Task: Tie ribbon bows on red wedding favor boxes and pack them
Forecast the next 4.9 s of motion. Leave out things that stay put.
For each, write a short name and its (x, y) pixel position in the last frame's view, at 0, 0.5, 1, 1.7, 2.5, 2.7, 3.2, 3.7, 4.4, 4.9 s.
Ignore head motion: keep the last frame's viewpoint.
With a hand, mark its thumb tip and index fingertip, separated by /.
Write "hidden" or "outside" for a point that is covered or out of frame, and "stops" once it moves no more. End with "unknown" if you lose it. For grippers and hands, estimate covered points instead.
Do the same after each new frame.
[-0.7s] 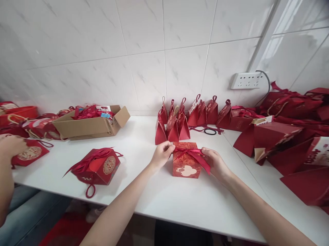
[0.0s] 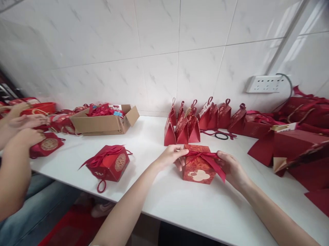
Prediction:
orange-red patterned favor box with ribbon bow: (199, 165) (200, 165) (199, 166) (204, 186) outside outside outside outside (212, 236) (215, 241)
left hand: (192, 151)/(184, 157) (190, 154)/(182, 158) (183, 143)/(179, 153) (188, 188)/(176, 171) outside outside outside/(193, 191) unknown
right hand: (216, 153)/(222, 163) (219, 153)/(223, 161) (230, 158)/(218, 147) (209, 210)/(226, 165) outside/(277, 228) outside/(285, 244) outside outside outside/(244, 219) outside

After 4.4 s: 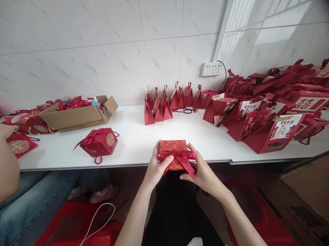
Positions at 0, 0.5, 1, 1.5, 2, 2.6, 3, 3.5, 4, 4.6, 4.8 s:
orange-red patterned favor box with ribbon bow: (174, 155) (174, 155) (174, 154) (177, 158) (177, 158) (177, 157) (179, 160) (179, 160) (178, 160) (178, 165) (177, 161)
left hand: (172, 153)/(162, 138) (172, 152)/(162, 140) (173, 153)/(160, 139) (178, 159)/(157, 139) (180, 158)/(168, 144) (180, 157)/(168, 147) (180, 159)/(169, 150) (180, 158)/(169, 150) (180, 156)/(169, 147) (166, 156)/(163, 159) (166, 154)/(164, 154)
right hand: (181, 175)/(189, 143) (194, 159)/(197, 173) (188, 164)/(190, 173) (172, 187)/(170, 195) (171, 180)/(171, 194) (174, 182)/(176, 195) (187, 180)/(192, 195) (197, 165)/(200, 179) (202, 158)/(200, 158) (194, 150)/(192, 162) (196, 149)/(194, 160)

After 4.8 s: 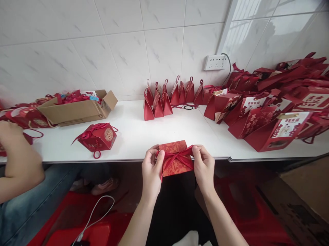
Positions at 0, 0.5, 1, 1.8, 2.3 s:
left hand: (163, 150)/(162, 151) (160, 150)/(159, 146) (160, 147)/(161, 144) (169, 160)/(162, 156) (170, 164)/(167, 161)
right hand: (194, 146)/(192, 157) (190, 145)/(188, 151) (185, 187)/(191, 140) (180, 175)/(191, 143) (179, 175)/(190, 144)

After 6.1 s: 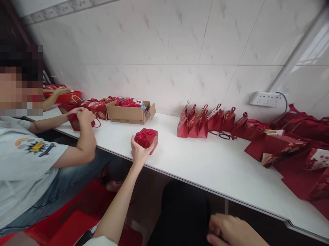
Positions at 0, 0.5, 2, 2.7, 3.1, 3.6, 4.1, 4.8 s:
red favor box with gold emblem, ribbon and rope handle: (147, 141) (215, 161) (207, 146) (206, 145) (205, 145) (204, 147) (205, 140) (206, 138)
left hand: (154, 144)/(135, 135) (203, 147)/(202, 144) (205, 139)/(199, 136) (196, 135)/(188, 136) (176, 116)/(175, 121) (202, 138)/(196, 139) (200, 112)/(196, 120) (201, 100)/(203, 101)

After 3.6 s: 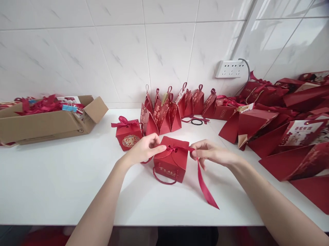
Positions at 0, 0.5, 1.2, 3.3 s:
red favor box with gold emblem, ribbon and rope handle: (171, 160) (165, 165) (162, 170) (181, 141)
left hand: (167, 147)/(159, 149) (147, 109)/(143, 125) (142, 84)/(149, 85) unknown
right hand: (192, 154)/(196, 160) (209, 105)/(206, 115) (189, 106)/(184, 100) (183, 134)/(192, 142)

